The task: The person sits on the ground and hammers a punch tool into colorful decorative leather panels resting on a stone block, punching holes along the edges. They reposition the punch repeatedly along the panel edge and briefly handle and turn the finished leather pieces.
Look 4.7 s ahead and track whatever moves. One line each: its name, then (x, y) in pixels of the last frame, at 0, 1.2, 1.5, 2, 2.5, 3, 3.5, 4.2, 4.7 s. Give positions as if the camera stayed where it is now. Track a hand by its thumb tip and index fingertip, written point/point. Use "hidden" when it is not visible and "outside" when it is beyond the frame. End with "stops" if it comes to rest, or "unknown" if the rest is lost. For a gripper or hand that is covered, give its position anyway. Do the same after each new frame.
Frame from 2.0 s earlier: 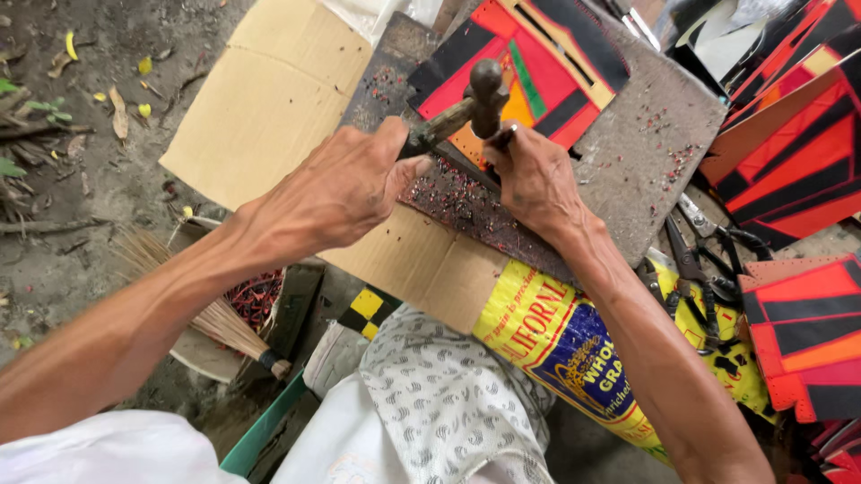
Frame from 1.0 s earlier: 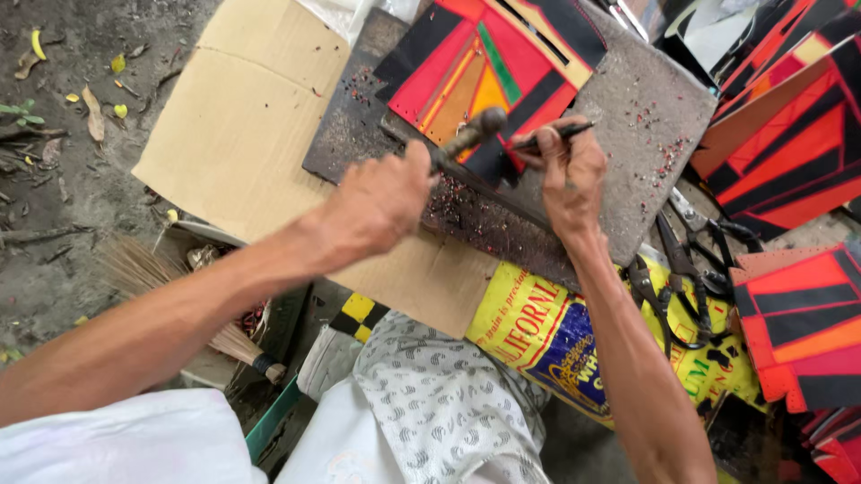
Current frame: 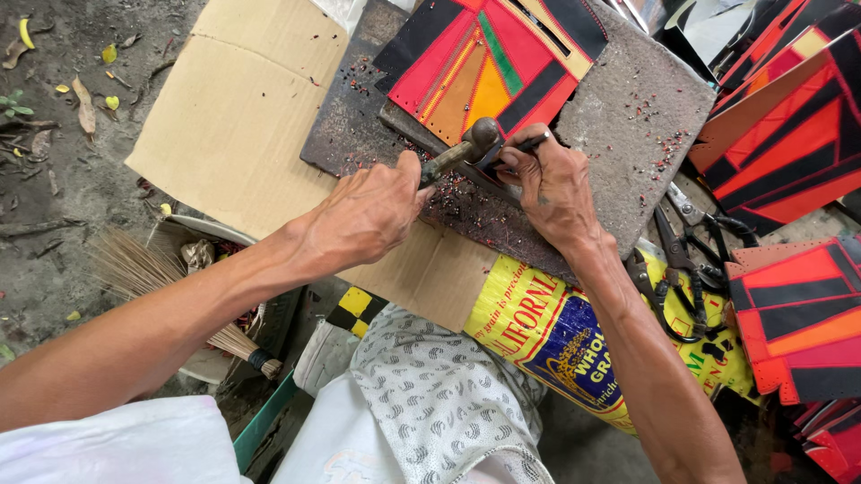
ball-peen hammer with wooden handle: (444, 161) (432, 145) (433, 147) (442, 130) (522, 65) (520, 27) (483, 16) (431, 135) (430, 136)
slim metal hole punch: (519, 149) (524, 139) (527, 141) (513, 144) (507, 140) (506, 140) (501, 141) (519, 130) (514, 135)
left hand: (427, 193)/(396, 184) (416, 174)/(387, 168) (417, 177)/(387, 169) (419, 161)/(392, 160) (486, 125)/(439, 109) (480, 107)/(441, 90) (496, 71)/(487, 47) (417, 164)/(383, 161) (417, 162)/(381, 160)
right hand: (510, 148)/(512, 149) (514, 138)/(511, 148) (512, 140)/(509, 147) (505, 145)/(501, 149) (495, 146)/(503, 147) (492, 147)/(498, 150) (488, 148)/(498, 153) (499, 137)/(507, 146) (507, 135)/(504, 141)

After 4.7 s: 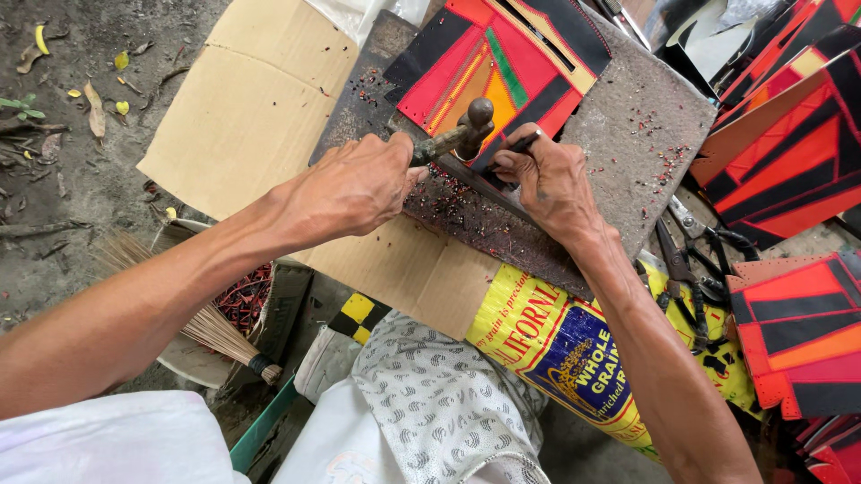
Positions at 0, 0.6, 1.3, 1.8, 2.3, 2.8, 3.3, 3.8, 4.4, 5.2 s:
ball-peen hammer with wooden handle: (436, 147) (455, 110) (502, 115) (476, 138) (452, 120) (444, 120) (430, 149) (433, 145) (431, 141) (464, 130)
slim metal hole punch: (518, 147) (509, 148) (501, 147) (500, 150) (498, 153) (493, 151) (532, 137) (516, 146) (501, 149) hidden
left hand: (423, 172)/(388, 169) (427, 141)/(394, 133) (482, 151)/(443, 125) (469, 153)/(437, 138) (435, 156)/(409, 131) (428, 161)/(389, 153) (410, 181)/(380, 171) (415, 176)/(383, 169) (414, 164)/(385, 160) (461, 150)/(421, 130)
right hand: (512, 147)/(508, 153) (494, 154)/(502, 154) (495, 152)/(497, 155) (487, 158)/(492, 151) (486, 165)/(494, 159) (484, 162)/(493, 156) (513, 133)/(517, 147) (501, 147)/(503, 151) (484, 152)/(491, 153) (479, 152)/(488, 146)

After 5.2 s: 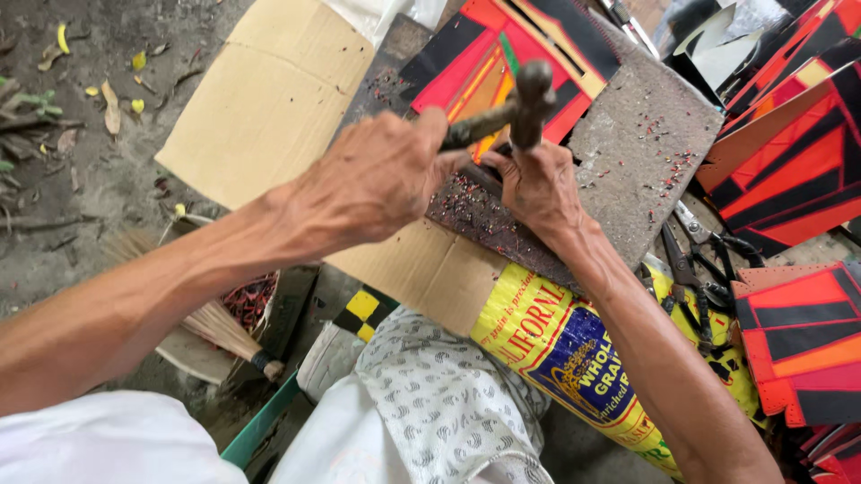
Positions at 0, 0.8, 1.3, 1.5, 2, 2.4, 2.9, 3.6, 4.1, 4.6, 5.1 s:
ball-peen hammer with wooden handle: (475, 128) (494, 57) (431, 138) (429, 149) (416, 143) (402, 68) (416, 73) (442, 52) (457, 77) (455, 56) (455, 62)
slim metal hole punch: hidden (498, 144) (499, 147) (562, 134) (627, 74) (641, 195) (626, 217) (617, 221) (658, 193) (463, 212) (467, 208)
multicolored leather panel with green stripe: (507, 74) (507, 74) (507, 74) (507, 74) (512, 83) (527, 97) (531, 103) (526, 103) (526, 104) stops
left hand: (472, 147)/(433, 127) (470, 109)/(431, 104) (424, 161)/(392, 158) (417, 174)/(388, 174) (436, 169)/(436, 168) (422, 95)/(421, 84) (418, 105)/(415, 93) (445, 94)/(423, 79) (440, 107)/(422, 93) (448, 99)/(433, 75) (447, 108)/(427, 87)
right hand: (487, 154)/(497, 148) (481, 153)/(494, 147) (486, 155)/(496, 154) (572, 110)/(555, 136) (610, 62)/(616, 63) (638, 176)/(622, 194) (632, 198)/(603, 208) (625, 206)/(598, 214) (662, 181)/(639, 192) (449, 219)/(462, 211) (435, 215)/(451, 200)

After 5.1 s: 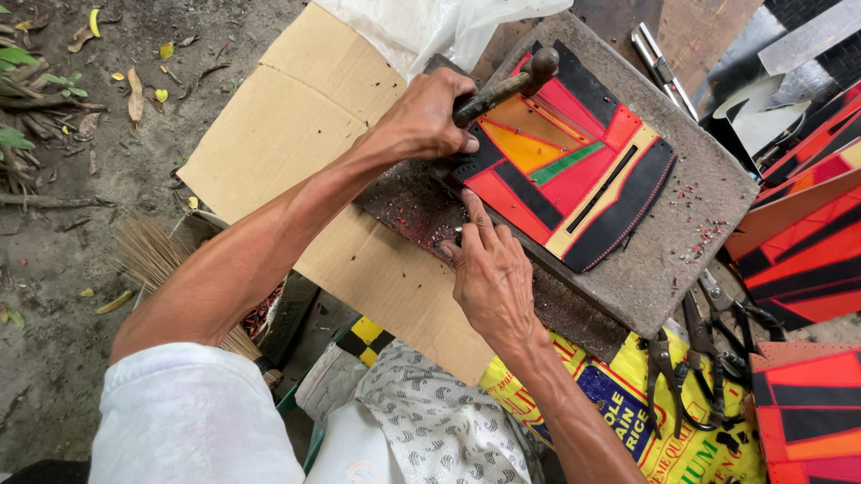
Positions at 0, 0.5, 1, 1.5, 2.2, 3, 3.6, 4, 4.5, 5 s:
ball-peen hammer with wooden handle: (486, 98) (487, 106) (494, 110) (495, 108) (476, 79) (463, 130) (450, 132) (453, 134) (424, 163) (427, 155)
slim metal hole punch: (484, 249) (490, 247) (532, 179) (502, 157) (490, 159) (489, 148) (501, 149) (510, 149) (520, 149) (510, 163)
left hand: (473, 143)/(454, 120) (473, 143)/(448, 129) (476, 141)/(458, 131) (478, 138)/(459, 127) (469, 105)/(448, 107) (455, 163)/(414, 153) (437, 158)/(399, 149) (449, 165)/(408, 170) (415, 191)/(379, 187) (420, 183)/(382, 189)
right hand: (451, 251)/(468, 237) (472, 250)/(484, 245) (523, 171)/(520, 170) (491, 155)/(496, 159) (478, 158)/(489, 162) (472, 155)/(482, 153) (471, 155)/(482, 154) (466, 156)/(479, 152) (502, 139)/(506, 151) (499, 161)/(502, 167)

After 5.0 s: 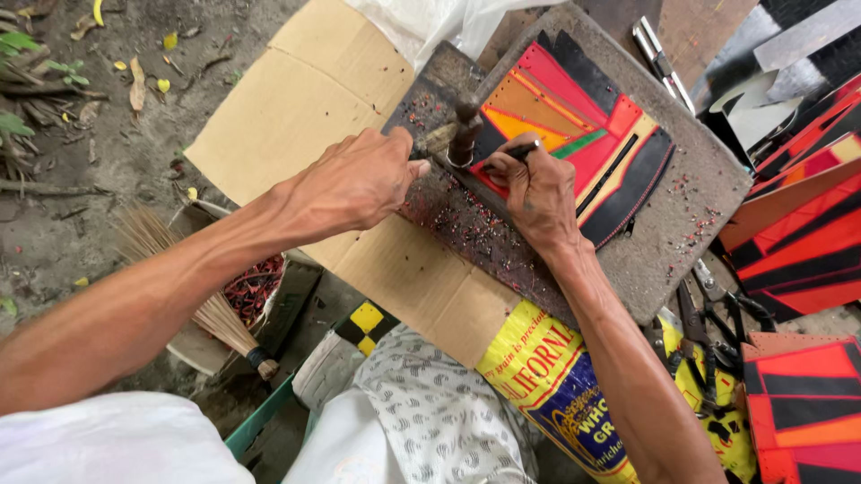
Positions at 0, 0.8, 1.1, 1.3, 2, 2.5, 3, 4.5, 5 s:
ball-peen hammer with wooden handle: (430, 141) (476, 121) (457, 28) (468, 130) (431, 147) (432, 145) (483, 116) (435, 158) (446, 155)
slim metal hole punch: (511, 153) (500, 147) (498, 146) (493, 147) (520, 153) (508, 153) (502, 152) (507, 148) (523, 164)
left hand: (424, 169)/(385, 174) (468, 154)/(423, 144) (487, 91)/(467, 92) (459, 151)/(421, 140) (423, 176)/(387, 177) (423, 168)/(385, 171) (469, 147)/(429, 138) (417, 182)/(384, 179) (430, 185)/(399, 179)
right hand: (501, 151)/(504, 158) (482, 153)/(492, 151) (479, 152)/(493, 156) (481, 149)/(494, 144) (508, 151)/(508, 158) (491, 155)/(500, 159) (486, 155)/(498, 158) (489, 150)/(493, 154) (509, 163)/(514, 169)

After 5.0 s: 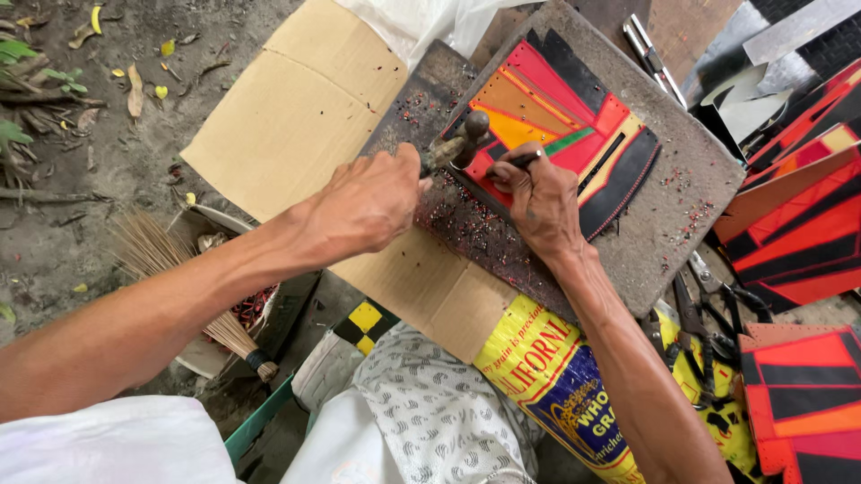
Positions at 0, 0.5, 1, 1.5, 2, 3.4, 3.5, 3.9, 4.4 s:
ball-peen hammer with wooden handle: (441, 153) (434, 122) (478, 114) (486, 37) (443, 139) (490, 132) (513, 97) (462, 131) (444, 161)
slim metal hole punch: (518, 161) (515, 159) (501, 158) (506, 149) (501, 152) (507, 158) (511, 158) (505, 160) (528, 165)
left hand: (426, 183)/(395, 177) (422, 155)/(378, 154) (462, 153)/(420, 140) (505, 90)/(480, 81) (426, 169)/(389, 167) (477, 159)/(436, 145) (493, 131)/(454, 112) (443, 171)/(401, 165) (429, 188)/(396, 182)
right hand: (504, 160)/(509, 166) (507, 158)/(506, 164) (486, 163)/(498, 162) (488, 154)/(499, 162) (492, 160)/(497, 157) (493, 161)/(504, 162) (494, 162)/(505, 166) (491, 170)/(497, 157) (515, 163)/(521, 169)

